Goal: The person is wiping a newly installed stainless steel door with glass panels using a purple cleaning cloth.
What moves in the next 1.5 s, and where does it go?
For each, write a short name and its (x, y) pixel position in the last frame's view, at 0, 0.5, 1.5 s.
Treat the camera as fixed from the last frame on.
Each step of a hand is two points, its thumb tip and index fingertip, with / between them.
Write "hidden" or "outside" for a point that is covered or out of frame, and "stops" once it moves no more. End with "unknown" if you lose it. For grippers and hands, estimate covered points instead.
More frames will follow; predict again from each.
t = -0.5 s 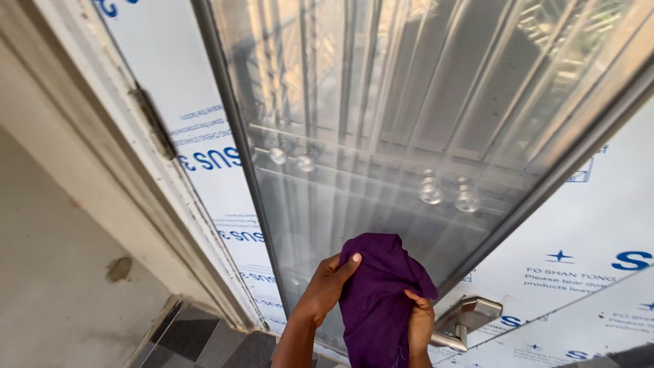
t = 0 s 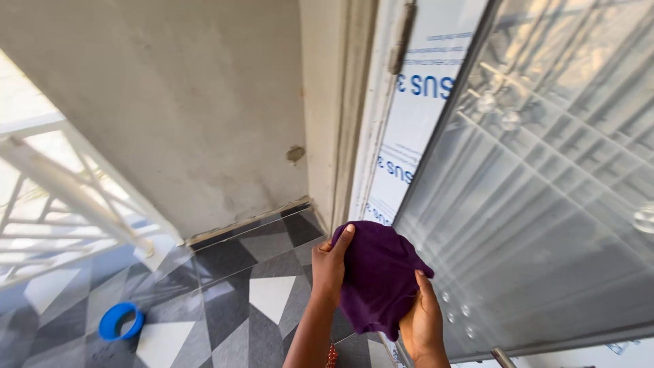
purple cleaning cloth: (379, 276) (279, 323) (79, 351)
left hand: (349, 228)/(352, 248) (258, 295)/(255, 291) (70, 347)/(66, 329)
right hand: (421, 273)/(407, 264) (300, 314)/(304, 294) (92, 301)/(78, 324)

